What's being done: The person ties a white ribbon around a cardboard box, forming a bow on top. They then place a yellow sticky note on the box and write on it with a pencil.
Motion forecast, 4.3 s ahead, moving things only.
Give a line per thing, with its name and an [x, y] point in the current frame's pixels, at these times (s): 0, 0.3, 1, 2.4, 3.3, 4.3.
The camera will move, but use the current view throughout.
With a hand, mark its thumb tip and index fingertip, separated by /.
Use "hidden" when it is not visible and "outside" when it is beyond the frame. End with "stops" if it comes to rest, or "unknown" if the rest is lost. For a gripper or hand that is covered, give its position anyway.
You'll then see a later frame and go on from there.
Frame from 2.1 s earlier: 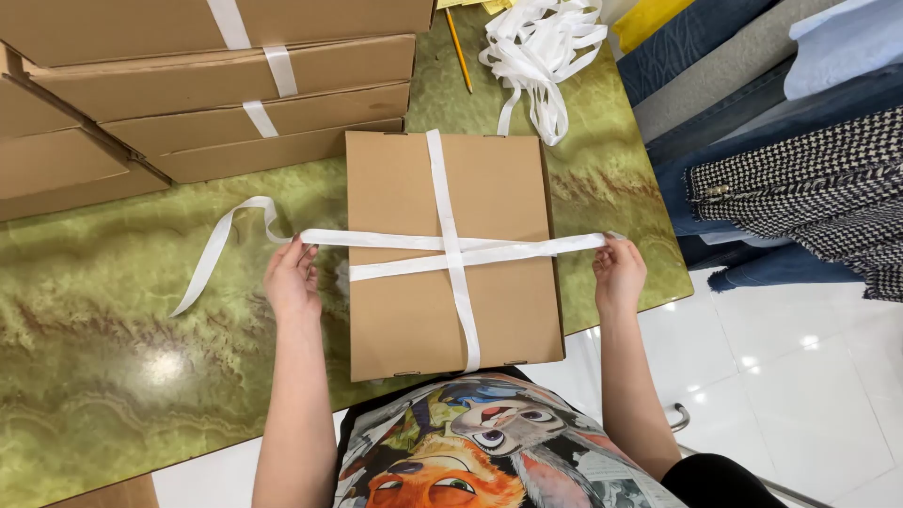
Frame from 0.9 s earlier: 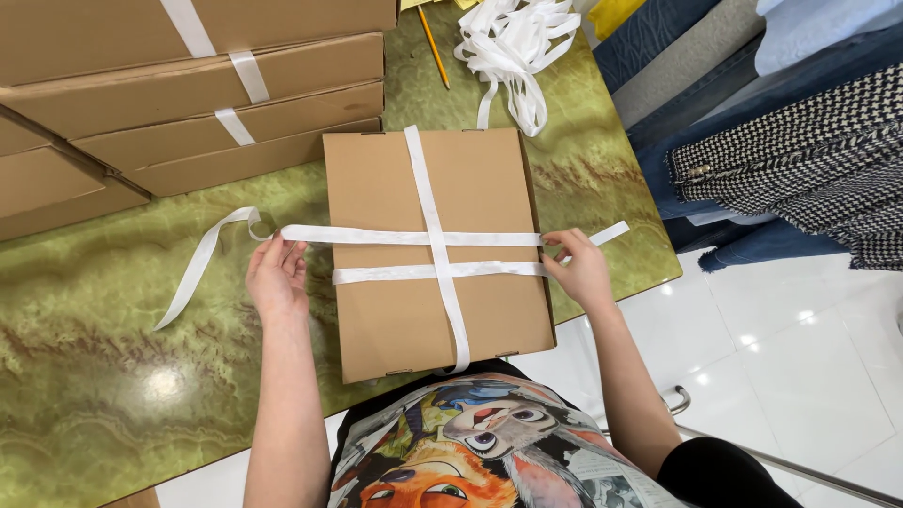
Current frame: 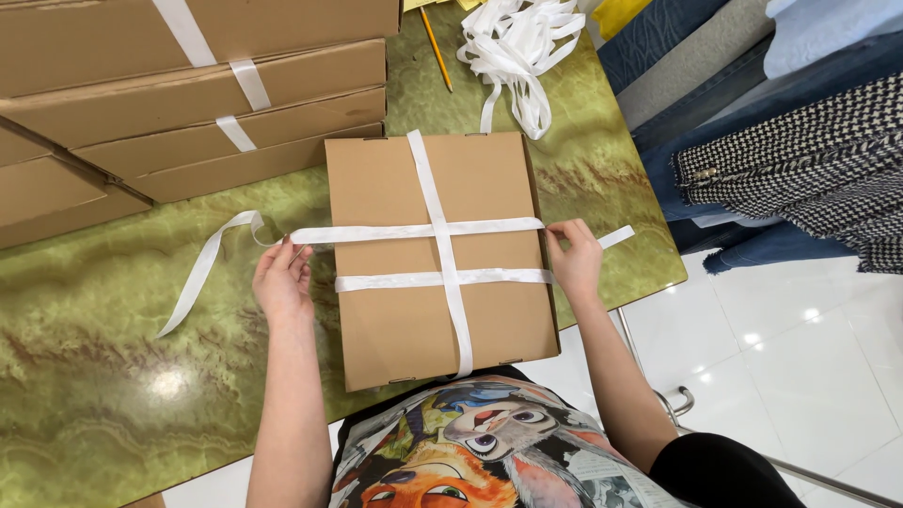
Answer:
left hand: [288, 236]/[284, 246] [287, 234]/[283, 244] [285, 234]/[280, 242] [274, 238]/[272, 246] [263, 257]/[260, 262] [243, 267]/[240, 277]
right hand: [550, 234]/[548, 231] [548, 221]/[547, 219] [549, 220]/[552, 205] [584, 254]/[588, 264] [597, 247]/[597, 263] [606, 232]/[605, 237]

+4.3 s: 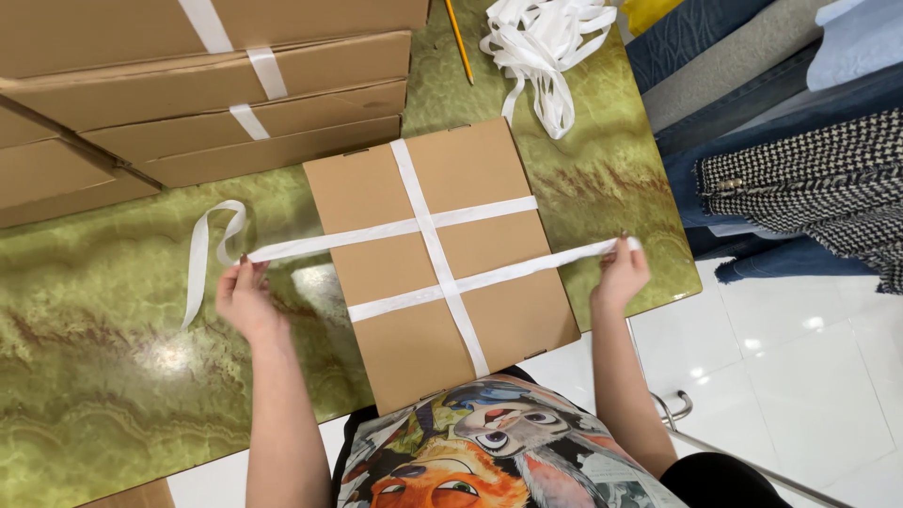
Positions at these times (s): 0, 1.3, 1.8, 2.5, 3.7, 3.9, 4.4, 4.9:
white ribbon: [436, 254] [392, 240] [427, 230] [431, 221] [426, 222] [426, 222] [426, 220] [420, 225]
left hand: [244, 257]/[241, 267] [344, 199]/[335, 210] [498, 163]/[493, 161] [432, 209]/[432, 201] [433, 206]/[411, 220] [428, 209]/[400, 226] [426, 199]/[421, 210] [430, 180]/[407, 224]
right hand: [619, 238]/[617, 243] [376, 253]/[356, 209] [434, 184]/[433, 195] [484, 166]/[472, 173] [479, 168]/[470, 179] [477, 166]/[468, 177] [434, 193]/[430, 208] [410, 179]/[410, 199]

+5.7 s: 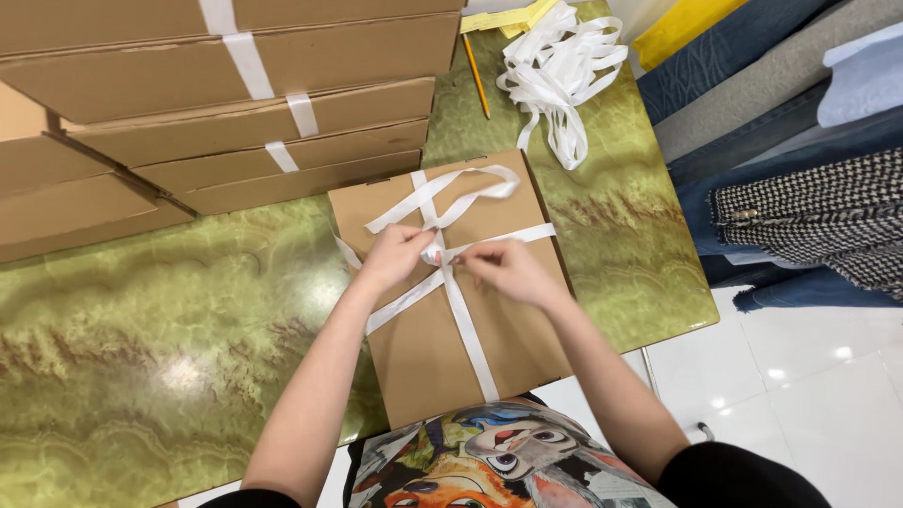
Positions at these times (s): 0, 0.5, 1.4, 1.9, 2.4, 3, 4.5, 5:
white ribbon: [443, 254] [440, 254] [462, 265] [454, 261] [456, 264] [460, 266] [452, 267] [450, 265]
left hand: [434, 236]/[425, 258] [434, 244]/[434, 266] [434, 259]/[439, 260] [422, 258]/[421, 260] [412, 265]/[405, 272] [393, 265]/[379, 285] [374, 265]/[366, 266] [421, 283]/[418, 230]
right hand: [466, 265]/[453, 265] [451, 273]/[437, 237] [483, 264]/[488, 273] [514, 249]/[519, 256] [616, 245]/[621, 252] [674, 249]/[686, 260] [421, 254]/[418, 257] [425, 249]/[425, 247]

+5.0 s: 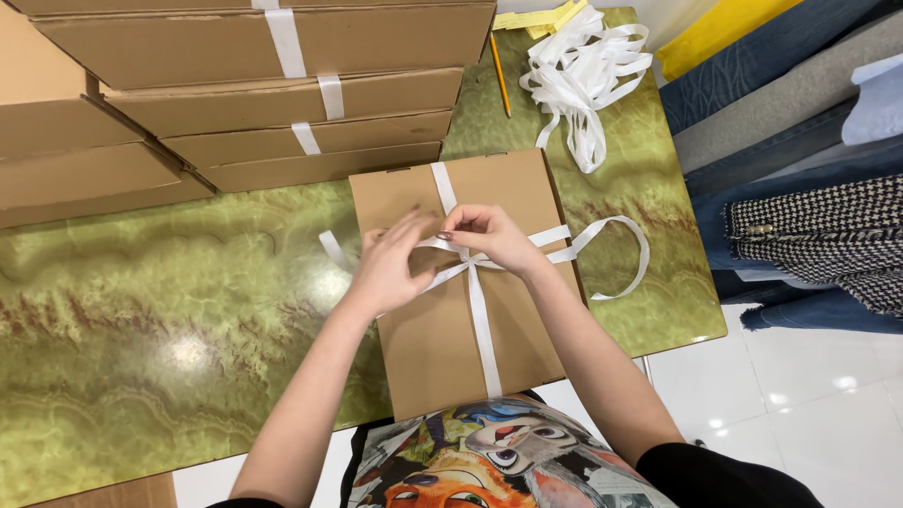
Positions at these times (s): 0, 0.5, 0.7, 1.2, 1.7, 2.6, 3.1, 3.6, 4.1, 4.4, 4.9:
left hand: [436, 273]/[437, 221] [479, 250]/[480, 254] [472, 244]/[477, 266] [491, 256]/[487, 282] [473, 231]/[493, 243] [461, 204]/[475, 195] [435, 206]/[452, 221] [461, 218]/[477, 229] [465, 234]/[465, 241] [454, 238]/[454, 239] [472, 242]/[453, 252]
right hand: [444, 240]/[443, 238] [498, 243]/[489, 226] [513, 285]/[511, 264] [516, 245]/[517, 249] [492, 222]/[487, 249] [476, 239]/[477, 246] [483, 229]/[477, 235] [478, 234]/[469, 238] [469, 245]/[465, 250] [464, 255]/[472, 225] [479, 224]/[474, 232]

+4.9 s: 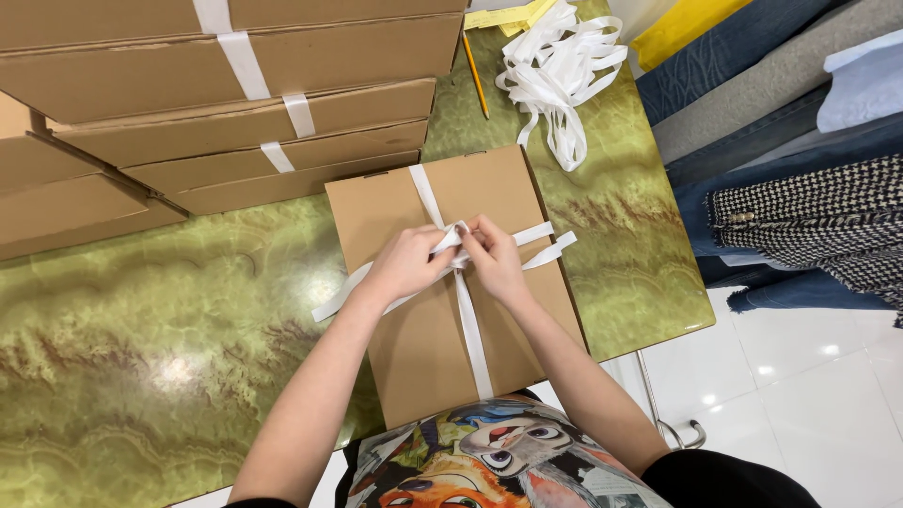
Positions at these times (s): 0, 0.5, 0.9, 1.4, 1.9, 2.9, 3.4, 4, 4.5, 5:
left hand: [454, 252]/[436, 264] [447, 259]/[440, 260] [448, 257]/[453, 257] [451, 248]/[439, 265] [431, 232]/[443, 246] [404, 246]/[405, 242] [435, 205]/[421, 159] [402, 270]/[397, 260] [391, 254]/[389, 254] [385, 263]/[373, 265]
right hand: [461, 232]/[456, 241] [464, 236]/[462, 242] [461, 246]/[458, 250] [466, 246]/[474, 235] [464, 261]/[473, 272] [506, 289]/[512, 301] stops

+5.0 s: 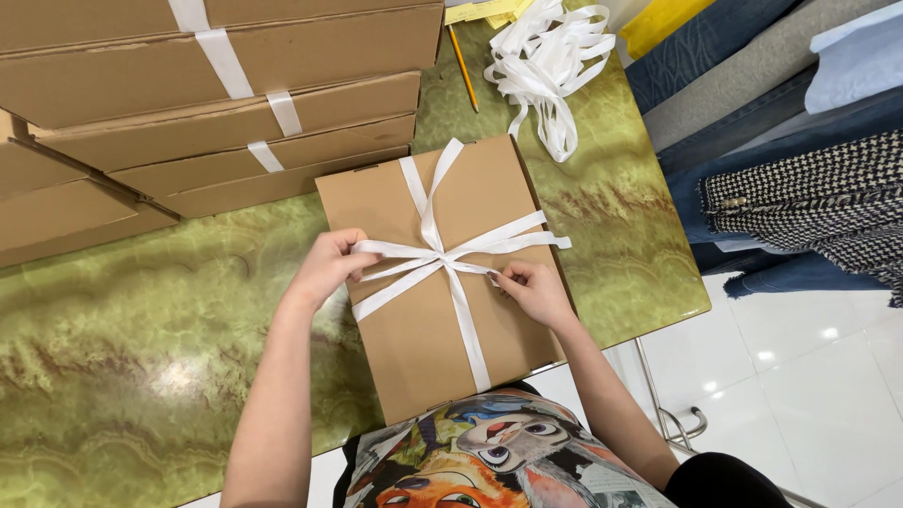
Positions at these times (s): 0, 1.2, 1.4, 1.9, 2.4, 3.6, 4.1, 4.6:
flat brown cardboard box: [446, 271] [446, 271] [446, 271] [446, 271] [446, 271] [454, 292] [446, 294] [435, 281]
white ribbon: [443, 258] [444, 257] [444, 257] [443, 256] [445, 262] [456, 283] [452, 283] [454, 261]
left hand: [378, 260]/[365, 263] [366, 223]/[371, 247] [360, 230]/[368, 248] [353, 220]/[362, 233] [342, 260]/[312, 234] [348, 298]/[315, 300] [334, 362]/[306, 385] [330, 245]/[286, 248]
right hand: [497, 280]/[501, 290] [497, 281]/[502, 291] [497, 281]/[502, 291] [498, 281]/[502, 292] [550, 243]/[556, 232] [569, 230]/[583, 209] [528, 209]/[534, 199] [548, 282]/[560, 269]

